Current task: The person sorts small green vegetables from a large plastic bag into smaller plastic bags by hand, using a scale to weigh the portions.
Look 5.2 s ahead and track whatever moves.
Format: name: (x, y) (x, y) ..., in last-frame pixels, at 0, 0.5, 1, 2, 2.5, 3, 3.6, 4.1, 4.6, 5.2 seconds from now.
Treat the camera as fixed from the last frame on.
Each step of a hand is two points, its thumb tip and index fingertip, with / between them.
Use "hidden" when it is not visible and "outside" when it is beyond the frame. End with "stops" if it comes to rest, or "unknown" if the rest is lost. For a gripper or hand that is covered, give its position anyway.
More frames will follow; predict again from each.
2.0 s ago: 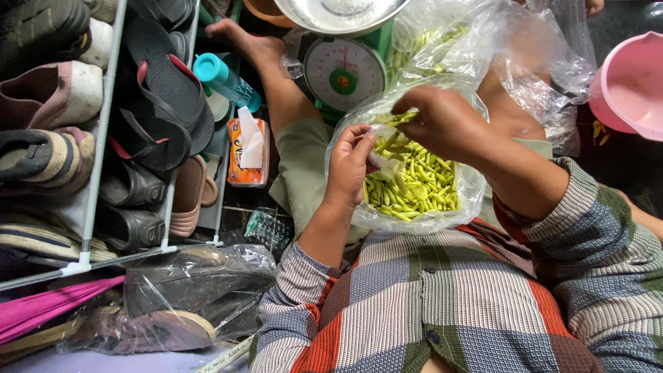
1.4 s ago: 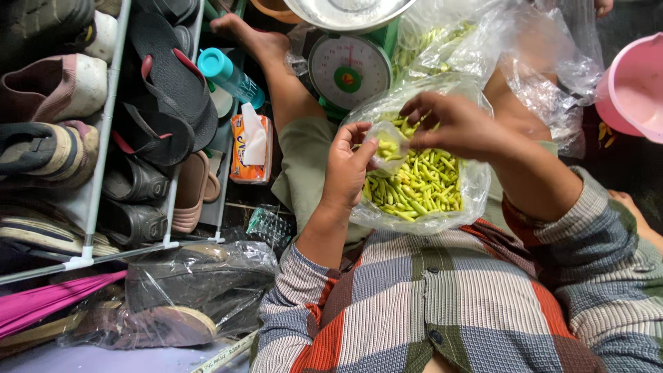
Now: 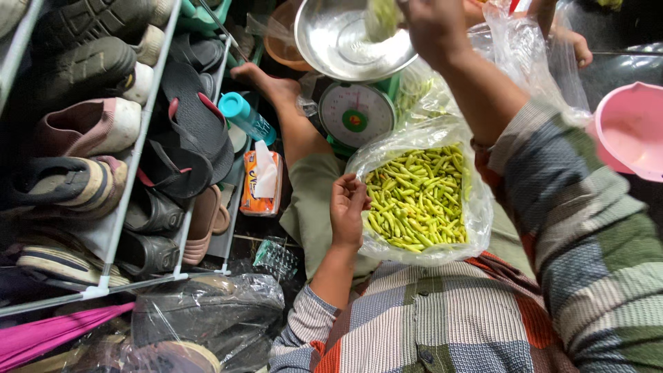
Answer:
small clear plastic bag of green chilies: (382, 19) (394, 47) (400, 50) (417, 218) (412, 225) (412, 148) (413, 216) (408, 201) (414, 212) (418, 208)
left hand: (362, 187)/(355, 178) (367, 197)/(362, 186) (372, 199)/(367, 187) (419, 221)/(415, 220) (415, 221)/(414, 220) (409, 160)/(412, 157) (405, 196)/(409, 193) (395, 194)/(403, 191) (408, 201)/(412, 202) (401, 200)/(396, 180)
right hand: outside (444, 128)/(449, 116) (396, 91)/(424, 34) (453, 195)/(451, 187) (434, 206)/(436, 201) (425, 215)/(412, 222) (424, 194)/(431, 182) (409, 207)/(414, 202) (419, 197)/(420, 193) (422, 204)/(427, 212)

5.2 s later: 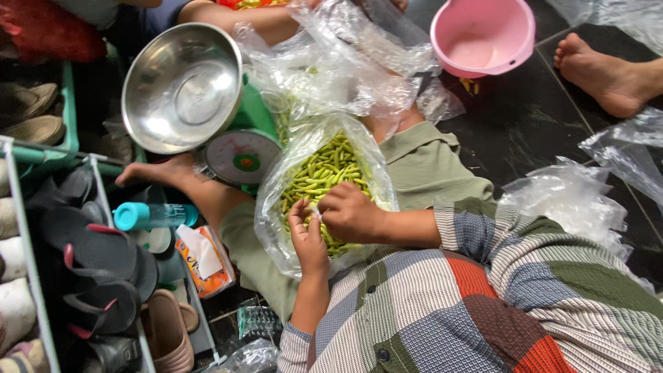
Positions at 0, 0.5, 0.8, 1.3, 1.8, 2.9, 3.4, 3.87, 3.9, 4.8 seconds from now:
small clear plastic bag of green chilies: (319, 222) (358, 222) (395, 131) (462, 53) stops
small clear plastic bag with rolled rim: hidden hidden hidden hidden (280, 164) (299, 231) (307, 225) (309, 217) (307, 218) (300, 211)
left hand: (315, 215)/(300, 202) (352, 216)/(363, 215) (355, 218)/(333, 190) (355, 222)/(342, 201) (296, 209)/(292, 194) (314, 239)/(310, 242) (299, 246)/(317, 236) (321, 233)/(320, 229) (321, 233)/(321, 229) (336, 234)/(324, 225)
right hand: (319, 217)/(329, 220) (346, 204)/(350, 203) (427, 94)/(413, 96) (398, 83)/(406, 67) (324, 193)/(332, 194) (318, 243)/(304, 229) (321, 237)/(310, 229) (328, 243)/(322, 226) (327, 239)/(323, 227) (338, 210)/(328, 205)

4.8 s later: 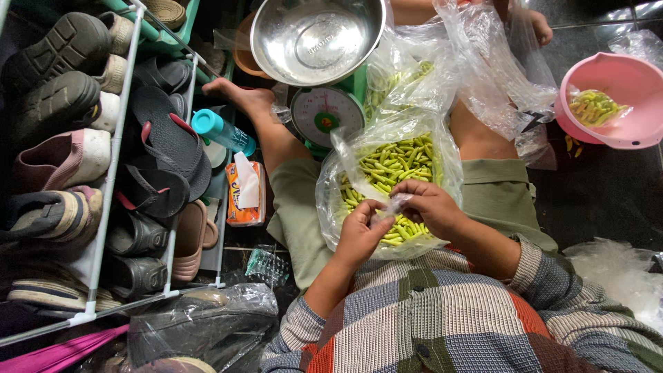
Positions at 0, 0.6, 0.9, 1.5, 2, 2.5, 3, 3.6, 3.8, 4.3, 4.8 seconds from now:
small clear plastic bag with rolled rim: (368, 186) (381, 192) (383, 197) (392, 182) (395, 198) (338, 198) (361, 197) (351, 191) (354, 191) (379, 190) (380, 193)
handful of green chilies: hidden hidden hidden hidden hidden hidden hidden hidden (390, 207) (386, 162) (375, 184)
left hand: (393, 222)/(384, 210) (377, 209)/(379, 206) (401, 227)/(391, 212) (377, 196)/(377, 191) (402, 231)/(377, 178) (347, 194)/(332, 169) (377, 203)/(343, 165) (370, 198)/(337, 166) (373, 199)/(342, 166) (394, 198)/(370, 157) (395, 204)/(363, 154)
right hand: (402, 203)/(394, 194) (400, 203)/(394, 202) (407, 197)/(405, 201) (394, 215)/(381, 212) (408, 208)/(404, 205) (384, 183)/(387, 155) (375, 225)/(375, 190) (389, 237)/(376, 203) (394, 224)/(378, 198) (394, 181)/(369, 154) (382, 186)/(364, 179)

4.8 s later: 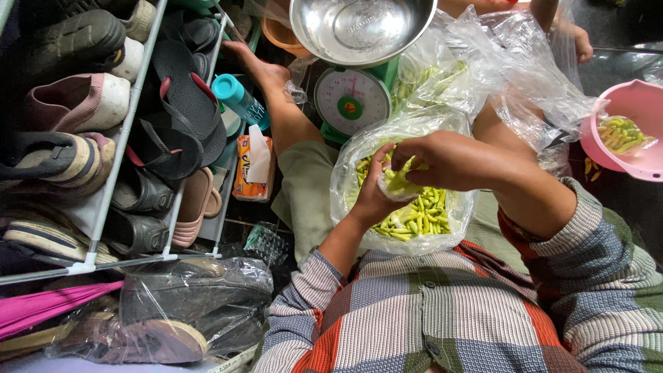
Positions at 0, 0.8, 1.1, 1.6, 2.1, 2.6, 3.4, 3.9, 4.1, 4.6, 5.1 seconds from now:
small clear plastic bag with rolled rim: (399, 184) (399, 199) (397, 193) (391, 195) (391, 195) (391, 192) (395, 180) (393, 182) (397, 182) (405, 188) (403, 184)
left hand: (412, 198)/(387, 143) (416, 214)/(398, 152) (411, 210)/(390, 149) (405, 209)/(381, 151) (409, 205)/(370, 155) (402, 201)/(360, 157) (383, 177)/(366, 156) (387, 182)/(363, 154) (397, 186)/(372, 154) (395, 189)/(385, 162) (385, 181)/(373, 155)
right hand: (409, 177)/(391, 167) (411, 191)/(405, 196) (410, 191)/(406, 194) (412, 196)/(400, 196) (409, 200)/(397, 199) (404, 181)/(410, 182) (404, 165)/(403, 168) (397, 183)/(402, 173) (399, 178)/(404, 168) (405, 179)/(406, 167) (401, 165)/(400, 163)

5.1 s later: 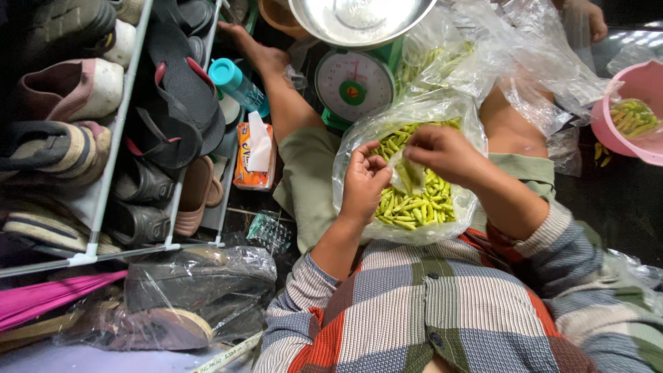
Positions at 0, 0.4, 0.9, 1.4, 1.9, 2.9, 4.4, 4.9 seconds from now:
small clear plastic bag with rolled rim: (407, 172) (403, 170) (389, 168) (399, 157) (396, 167) (399, 173) (379, 177) (376, 181)
left hand: (389, 170)/(376, 143) (386, 170)/(372, 145) (376, 165)/(367, 152) (382, 161)/(375, 154) (383, 167)/(383, 162) (389, 169)/(387, 161) (399, 182)/(385, 149) (398, 184)/(382, 156)
right hand: (405, 153)/(404, 151) (413, 159)/(407, 130) (408, 174)/(401, 160) (417, 144)/(413, 134) (412, 167)/(407, 154) (404, 179)/(406, 173) (398, 174)/(412, 139) (411, 187)/(422, 157)

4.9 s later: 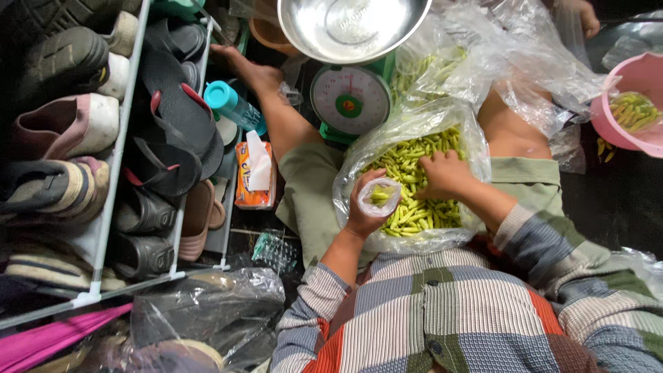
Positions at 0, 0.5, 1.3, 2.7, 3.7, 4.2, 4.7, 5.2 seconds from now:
small clear plastic bag with rolled rim: (379, 196) (381, 194) (381, 183) (376, 186) (382, 186) (387, 185) (386, 188) (366, 182)
handful of green chilies: hidden hidden hidden hidden (426, 181) (396, 167) (403, 180) (378, 181)
left hand: (402, 197)/(384, 170) (403, 196)/(387, 172) (404, 186)/(386, 161) (400, 197)/(371, 156) (403, 198)/(374, 154) (409, 195)/(378, 150) (415, 201)/(384, 147) (393, 195)/(350, 150)
right hand: (415, 197)/(423, 166) (414, 202)/(421, 176) (422, 173)/(413, 166) (416, 151)/(409, 146) (421, 180)/(415, 170) (388, 168)/(389, 155) (428, 176)/(397, 163) (411, 141)/(406, 136)

